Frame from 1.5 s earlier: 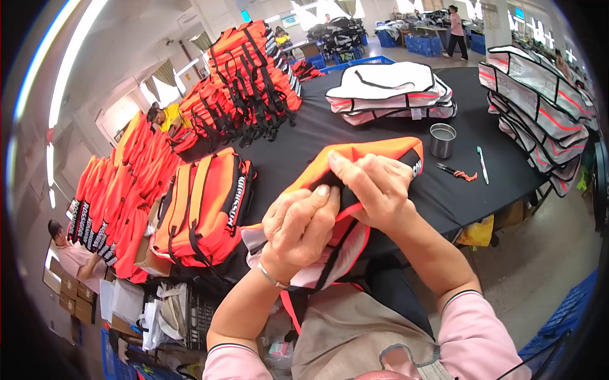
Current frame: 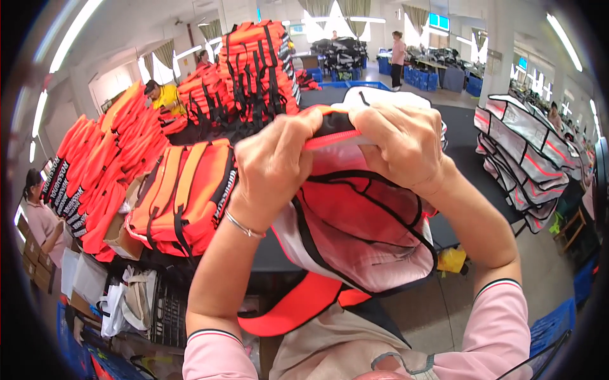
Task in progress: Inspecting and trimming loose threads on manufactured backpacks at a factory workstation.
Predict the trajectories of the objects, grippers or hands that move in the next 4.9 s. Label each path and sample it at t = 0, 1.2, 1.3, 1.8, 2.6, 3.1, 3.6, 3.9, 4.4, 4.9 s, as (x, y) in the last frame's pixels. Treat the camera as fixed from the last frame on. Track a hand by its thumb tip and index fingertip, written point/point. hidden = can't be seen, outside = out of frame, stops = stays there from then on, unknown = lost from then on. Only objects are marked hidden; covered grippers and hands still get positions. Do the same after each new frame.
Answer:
neon orange and black backpack: (347, 199) (338, 215) (336, 217) (334, 217) (346, 223) (329, 225) (318, 225) (328, 218) (331, 207) (370, 172)
left hand: (304, 135)/(316, 115) (310, 186)/(317, 168) (307, 190)/(311, 170) (287, 173)/(284, 142) (294, 177)/(291, 145) (282, 182)/(274, 171) (275, 181)/(266, 165) (254, 144)/(255, 125) (218, 130)/(218, 118) (359, 170)/(347, 66)
right hand: (358, 127)/(362, 124) (344, 161)/(336, 137) (339, 165)/(332, 138) (332, 160)/(325, 136) (333, 162)/(327, 139) (329, 170)/(330, 167) (317, 179)/(319, 181) (305, 166)/(305, 153) (397, 251)/(391, 239) (369, 86)/(379, 62)

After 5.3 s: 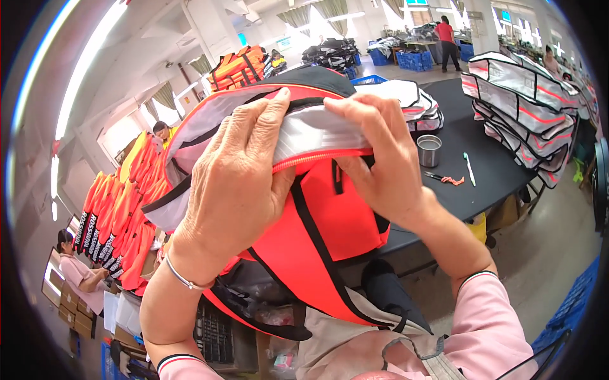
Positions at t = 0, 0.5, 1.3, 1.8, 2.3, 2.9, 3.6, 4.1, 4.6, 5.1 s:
neon orange and black backpack: (290, 180) (277, 190) (317, 264) (322, 236) (330, 234) (331, 240) (327, 246) (327, 245) (307, 228) (293, 200)
left hand: (277, 165)/(281, 100) (233, 139)/(263, 115) (314, 297)/(322, 278) (337, 275)/(332, 250) (336, 263)/(336, 272) (345, 260)/(339, 257) (327, 269)/(335, 262) (338, 260)/(342, 253) (291, 288)/(292, 255) (282, 216)/(280, 204)
right hand: (343, 152)/(332, 103) (295, 117)/(289, 92) (362, 298)/(366, 301) (334, 249)/(334, 248) (318, 229)/(324, 225) (308, 228)/(311, 226) (305, 233)/(307, 226) (312, 232)/(316, 231) (330, 184)/(323, 178) (305, 212)/(302, 206)

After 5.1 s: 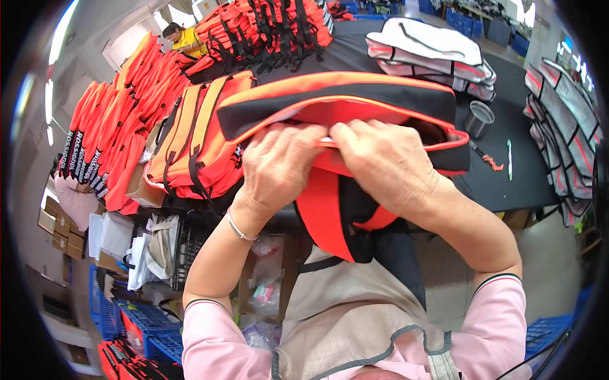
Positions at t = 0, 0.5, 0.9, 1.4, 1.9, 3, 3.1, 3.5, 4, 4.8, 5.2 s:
neon orange and black backpack: (338, 128) (340, 125) (367, 147) (362, 159) (362, 158) (332, 124) (331, 154) (353, 212) (349, 203) (351, 202) (345, 212)
black thread snips with orange cord: (478, 151) (478, 151) (478, 151) (478, 151) (478, 151) (478, 151) (478, 151) (478, 151) (478, 151) (473, 150) (431, 135)
left hand: (313, 147)/(316, 131) (297, 120)/(285, 92) (326, 154)/(329, 133) (337, 181)/(343, 154) (321, 169)/(325, 143) (153, 37)/(176, 33) (201, 63)/(221, 60) (300, 178)/(300, 166) (303, 101)/(302, 92) (359, 121)/(352, 111) (390, 183)/(380, 155)
right hand: (351, 151)/(349, 141) (394, 127)/(384, 107) (355, 166)/(340, 138) (362, 186)/(350, 167) (362, 166)/(359, 160) outside (423, 3)/(415, 14) (395, 170)/(400, 153) (339, 91)/(342, 80) (475, 157)/(477, 150) (436, 145)/(436, 139)

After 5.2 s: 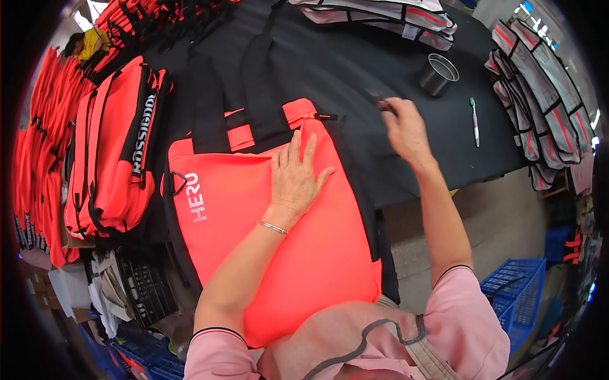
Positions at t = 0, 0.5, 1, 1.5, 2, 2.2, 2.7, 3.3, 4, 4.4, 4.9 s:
black thread snips with orange cord: (381, 102) (343, 105) (346, 111) (336, 109) (291, 120) (292, 122) (311, 108) (309, 123) stops
left hand: (328, 169)/(310, 135) (318, 158)/(297, 131) (299, 130)/(294, 129) (276, 135)/(274, 139) (278, 134)/(276, 137) (276, 134)/(275, 137) (370, 227)/(359, 226) (249, 148)/(245, 150) (264, 122)/(262, 120) (262, 126)/(262, 123) (255, 122)/(252, 121)
right hand: (387, 113)/(386, 105) (334, 117)/(342, 119) (333, 118)/(340, 121) (327, 110)/(333, 104) (297, 124)/(297, 115) (298, 126)/(298, 117) (300, 122)/(320, 93) (312, 130)/(314, 108) stops

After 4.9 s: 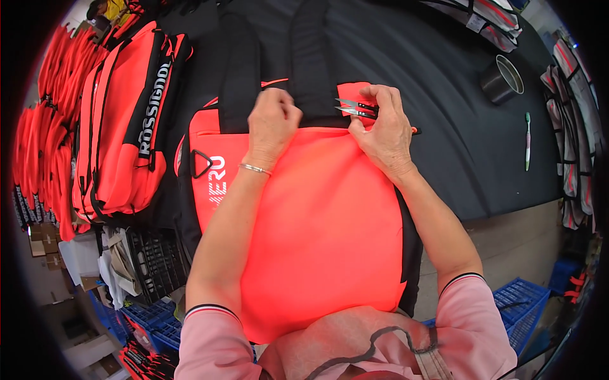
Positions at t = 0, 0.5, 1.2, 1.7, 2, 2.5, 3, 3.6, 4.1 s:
black thread snips with orange cord: (358, 108) (357, 108) (325, 87) (325, 96) (316, 96) (313, 95) (315, 91) (325, 101) (330, 138)
left hand: (288, 101)/(284, 100) (301, 103)/(297, 100) (294, 105)/(291, 108) (291, 105)/(289, 108) (289, 102)/(287, 105) (286, 102)/(283, 103) (279, 100)/(276, 101) (269, 125)/(261, 123) (258, 153)/(252, 138)
right hand: (359, 117)/(367, 94) (360, 117)/(366, 94) (316, 101)/(335, 72) (326, 104)/(335, 89) (318, 103)/(327, 91) (314, 100)/(323, 88) (314, 96)/(324, 85) (318, 104)/(326, 101) (323, 142)/(329, 141)

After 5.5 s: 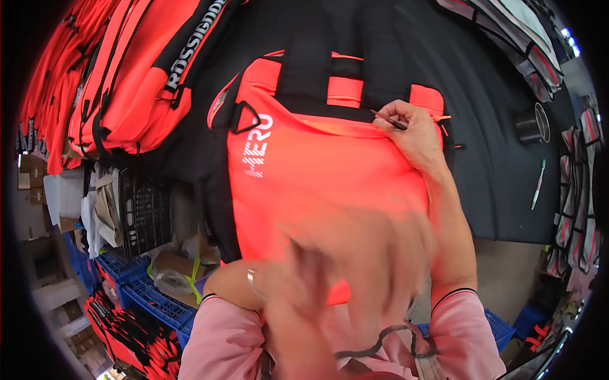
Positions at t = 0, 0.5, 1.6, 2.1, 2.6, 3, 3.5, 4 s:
black thread snips with orange cord: (391, 121) (386, 121) (381, 117) (379, 118) (318, 55) (302, 80) (295, 81) (297, 82)
left hand: (425, 280)/(415, 252) (285, 81)/(285, 77) (278, 76)/(275, 74) (285, 82)/(282, 76) (276, 84)/(273, 82) (270, 84)/(267, 85) (273, 85)/(269, 87) (246, 77)/(249, 84)
right hand: (377, 121)/(381, 120) (374, 122)/(379, 121) (374, 118)/(378, 118) (373, 119)/(377, 120) (313, 64)/(326, 52) (301, 85)/(315, 74) (292, 87)/(305, 77) (299, 86)/(310, 77)

